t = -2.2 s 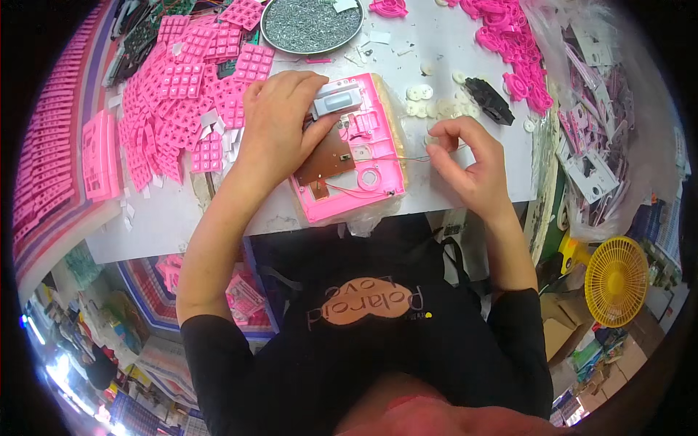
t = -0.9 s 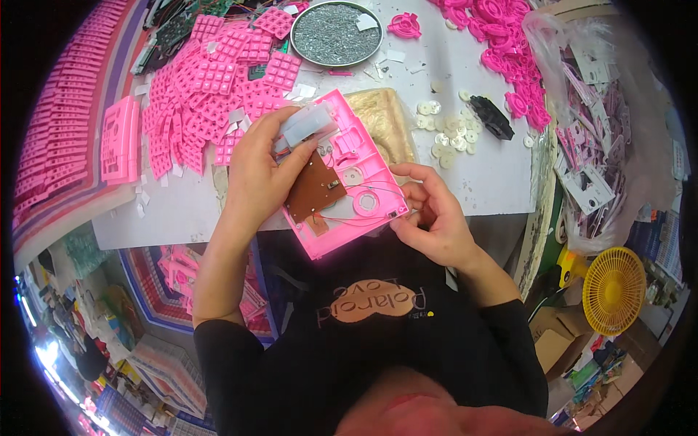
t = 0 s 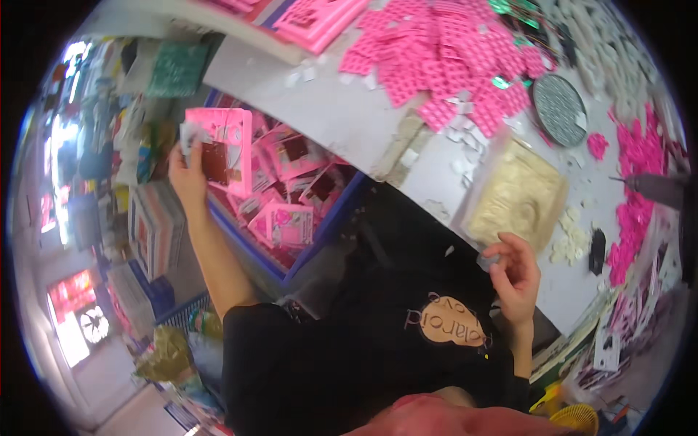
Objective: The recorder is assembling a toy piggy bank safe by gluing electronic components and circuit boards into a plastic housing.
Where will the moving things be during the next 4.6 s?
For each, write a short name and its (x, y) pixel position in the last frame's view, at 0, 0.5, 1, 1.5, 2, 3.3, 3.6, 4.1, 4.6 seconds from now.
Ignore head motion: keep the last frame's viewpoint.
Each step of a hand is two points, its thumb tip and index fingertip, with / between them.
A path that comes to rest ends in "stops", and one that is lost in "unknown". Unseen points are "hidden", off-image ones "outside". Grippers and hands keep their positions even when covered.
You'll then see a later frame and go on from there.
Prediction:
pink housing with circuit board: (290, 223) (293, 224) (285, 218) (274, 205) (370, 194) (466, 164) (492, 186) stops
left hand: (199, 143)/(192, 137) (274, 214)/(252, 236) (285, 205)/(273, 216) (247, 228)/(241, 189) (328, 220)/(335, 166) (455, 199)/(460, 173) (492, 209)/(480, 195) (495, 253)/(506, 249) (497, 250)/(505, 247)
right hand: (491, 268)/(501, 234) (461, 269)/(459, 241) (469, 274)/(467, 254) (445, 265)/(439, 243) (434, 260)/(433, 214) (507, 256)/(534, 216) (512, 264)/(530, 239) (517, 262)/(523, 252) (520, 262)/(527, 261)

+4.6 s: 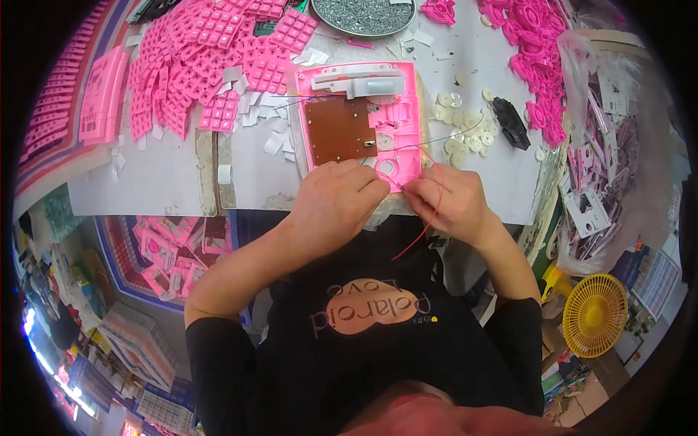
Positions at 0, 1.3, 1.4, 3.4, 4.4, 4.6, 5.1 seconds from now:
pink housing with circuit board: hidden hidden hidden (184, 264) (203, 259) (207, 268) (191, 277)
left hand: (375, 198)/(380, 191) (369, 212)/(401, 190) (370, 212)/(401, 190) (183, 248)/(181, 247) (196, 293)/(201, 276) (201, 307)/(204, 289) (200, 327)/(192, 297)
right hand: (412, 195)/(418, 190) (412, 188)/(421, 180) (412, 189)/(421, 180) (449, 152)/(439, 133) (274, 280)/(266, 260) (268, 297)/(256, 274) (257, 313)/(240, 292)

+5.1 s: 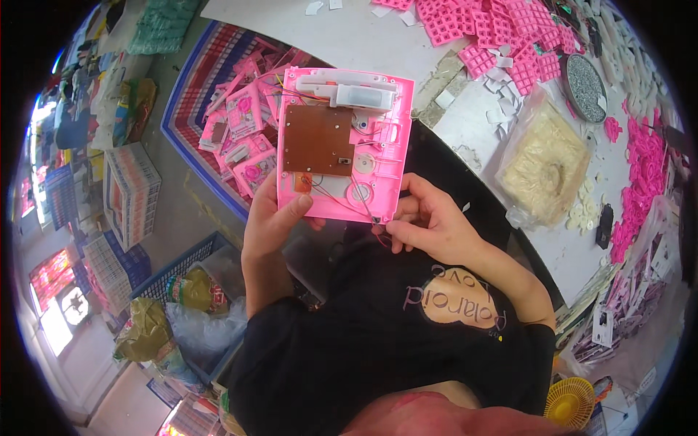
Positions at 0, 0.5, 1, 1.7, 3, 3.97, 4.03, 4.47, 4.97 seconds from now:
pink housing with circuit board: (345, 145) (312, 137) (219, 102) hidden hidden hidden hidden hidden hidden
pink housing with circuit board: hidden hidden hidden (297, 154) (396, 177) (392, 110) (391, 110) (259, 93) (212, 117)
left hand: (308, 197)/(310, 165) (274, 170)/(279, 156) (222, 130)/(228, 128) (294, 152)/(281, 148) (348, 122)/(382, 110) (340, 145)/(338, 98) (340, 145)/(338, 97) (236, 125)/(235, 107) (226, 126)/(219, 129)
right hand: (390, 227)/(382, 197) (414, 213)/(404, 171) (516, 231)/(510, 208) (558, 234)/(554, 218) (454, 176)/(435, 153) (442, 198)/(427, 154) (441, 198)/(426, 155) (471, 203)/(460, 163) (485, 218)/(474, 193)

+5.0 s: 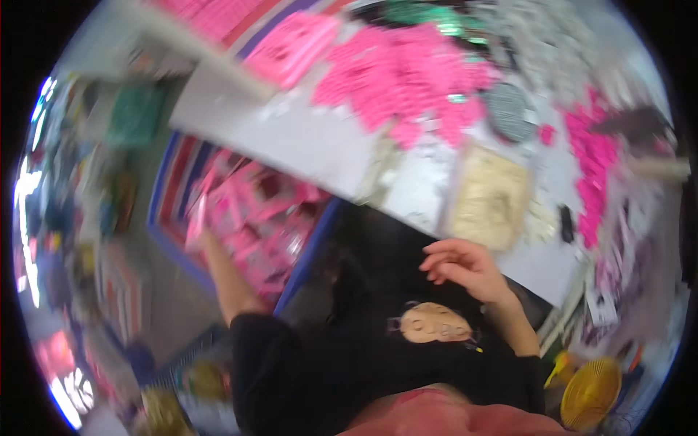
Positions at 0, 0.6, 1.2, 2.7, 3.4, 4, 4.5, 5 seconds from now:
empty pink front panel: (292, 47) (292, 47) (292, 47) (292, 47) (286, 58) (276, 35) (448, 165) (515, 204)
Hello Kitty printed faceplate card: hidden hidden hidden hidden hidden hidden (633, 247) (528, 222)
left hand: (212, 226)/(207, 229) (443, 234)/(460, 204) (456, 246)/(476, 229) (481, 230)/(494, 205) (301, 49)/(260, 21) (237, 38)/(236, 30) (414, 151)/(413, 118) (473, 163)/(494, 185)
right hand: (442, 268)/(428, 250) (593, 162)/(612, 134) (600, 120)/(600, 115) (502, 209)/(509, 209) (500, 207)/(506, 204) (544, 230)/(553, 210) (639, 246)/(645, 242) (546, 253)/(556, 234)

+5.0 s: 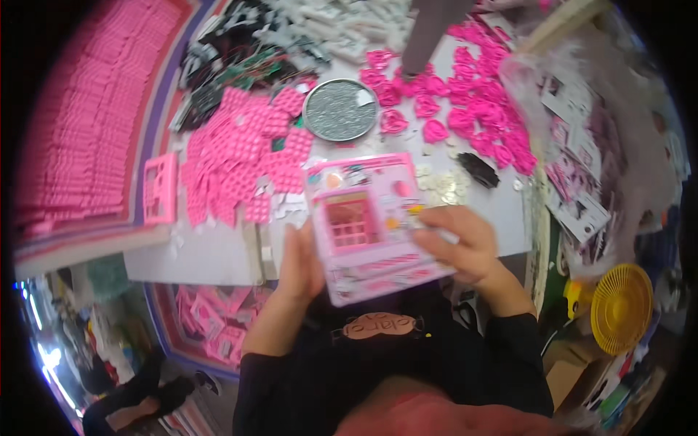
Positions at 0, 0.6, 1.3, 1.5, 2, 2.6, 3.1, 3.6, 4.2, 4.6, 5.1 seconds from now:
empty pink front panel: (365, 218) (341, 228) (349, 243) (348, 248) (348, 247) (346, 233) (341, 229) (348, 223) (352, 238) (345, 200) (356, 215)
Hello Kitty printed faceplate card: (378, 234) (317, 254) (334, 257) (332, 260) (336, 260) (344, 251) (340, 244) (343, 238) (355, 252) (345, 220) hidden
left hand: (292, 219)/(337, 213) (302, 239)/(255, 202) (336, 286)/(297, 222) (340, 290)/(295, 231) (344, 290)/(302, 233) (314, 244)/(284, 215) (288, 216)/(300, 207) (297, 237)/(319, 236) (303, 215)/(315, 209) (301, 223)/(299, 202) (336, 276)/(346, 243)
right hand: (429, 245)/(418, 225) (363, 242)/(351, 215) (376, 250)/(353, 235) (373, 254)/(355, 234) (372, 254)/(352, 235) (372, 257)/(348, 220) (387, 279)/(374, 241) (383, 275)/(376, 237) (390, 270)/(382, 252) (386, 208)/(377, 187) (398, 236)/(386, 202)

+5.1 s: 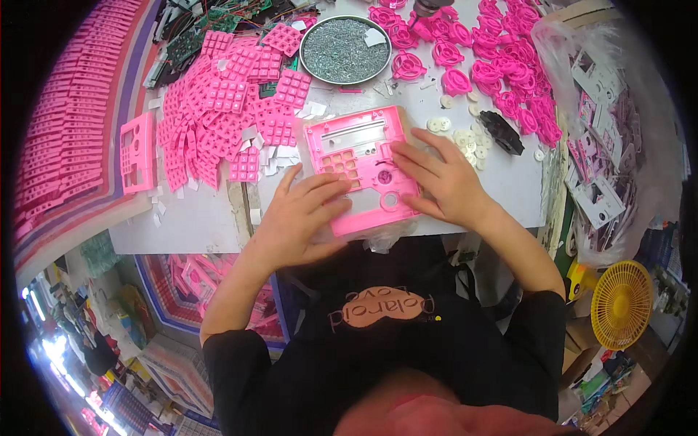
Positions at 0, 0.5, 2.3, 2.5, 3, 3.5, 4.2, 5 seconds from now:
gray electric screwdriver: (431, 5) (431, 5) (431, 5) (431, 5) (549, 178) (528, 198) (470, 196) outside
left hand: (337, 240)/(350, 204) (370, 224)/(382, 187) (346, 49)/(343, 51) (362, 57)/(353, 59) (384, 200)/(387, 195) (388, 201)/(383, 183) (379, 205)/(381, 199) (320, 181)/(317, 167)
right hand: (410, 198)/(400, 158) (445, 126)/(438, 114) (393, 173)/(397, 153) (538, 40)/(563, 27) (476, 188)/(475, 129) (429, 203)/(444, 166) (384, 199)/(397, 179) (352, 162)/(348, 141)

